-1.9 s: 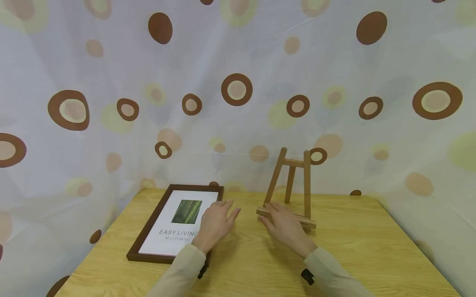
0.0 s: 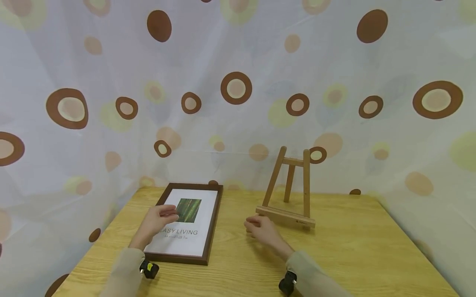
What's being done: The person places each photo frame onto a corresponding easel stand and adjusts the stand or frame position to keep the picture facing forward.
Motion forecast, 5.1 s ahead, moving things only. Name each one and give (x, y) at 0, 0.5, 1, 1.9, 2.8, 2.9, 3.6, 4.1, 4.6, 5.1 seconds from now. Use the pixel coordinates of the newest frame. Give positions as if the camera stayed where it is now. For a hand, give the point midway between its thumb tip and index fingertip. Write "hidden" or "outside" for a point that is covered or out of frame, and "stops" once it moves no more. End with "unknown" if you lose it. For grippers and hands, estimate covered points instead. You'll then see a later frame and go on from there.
brown wooden photo frame: (178, 220) (178, 220) (178, 220) (178, 220) (181, 221) (181, 221) (195, 209) (201, 201) (205, 195) (213, 188)
left hand: (186, 209) (171, 212) (159, 212) (152, 225) (154, 229) (154, 229) (164, 226) (169, 224) (176, 222) (182, 219)
right hand: (251, 217) (243, 221) (234, 225) (221, 232) (220, 238) (221, 238) (237, 230) (241, 224) (246, 220) (255, 216)

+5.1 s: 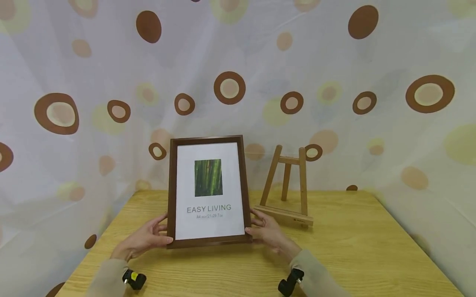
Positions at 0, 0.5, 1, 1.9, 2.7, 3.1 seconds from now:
brown wooden photo frame: (209, 189) (215, 184) (224, 178) (238, 170) (254, 165) (262, 163)
left hand: (179, 222) (187, 217) (197, 213) (212, 204) (221, 193) (229, 188)
right hand: (252, 216) (258, 214) (266, 208) (280, 202) (294, 200) (302, 198)

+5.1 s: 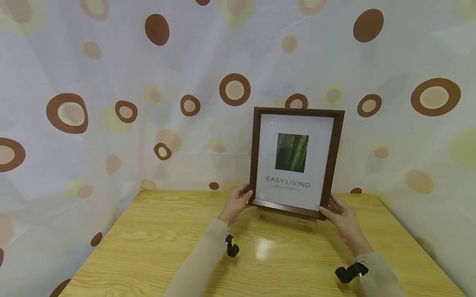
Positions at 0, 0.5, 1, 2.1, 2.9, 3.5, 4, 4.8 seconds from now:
brown wooden photo frame: (292, 163) (293, 166) (293, 167) (288, 168) (280, 167) (270, 166) (265, 165) (260, 164)
small wooden easel stand: (288, 218) (288, 218) (288, 218) (284, 218) (278, 218) (269, 216) (264, 215) (260, 214)
left hand: (257, 185) (258, 185) (261, 191) (260, 199) (252, 199) (244, 200) (239, 198) (235, 197)
right hand: (327, 197) (327, 199) (324, 202) (319, 206) (311, 204) (302, 203) (298, 200) (293, 200)

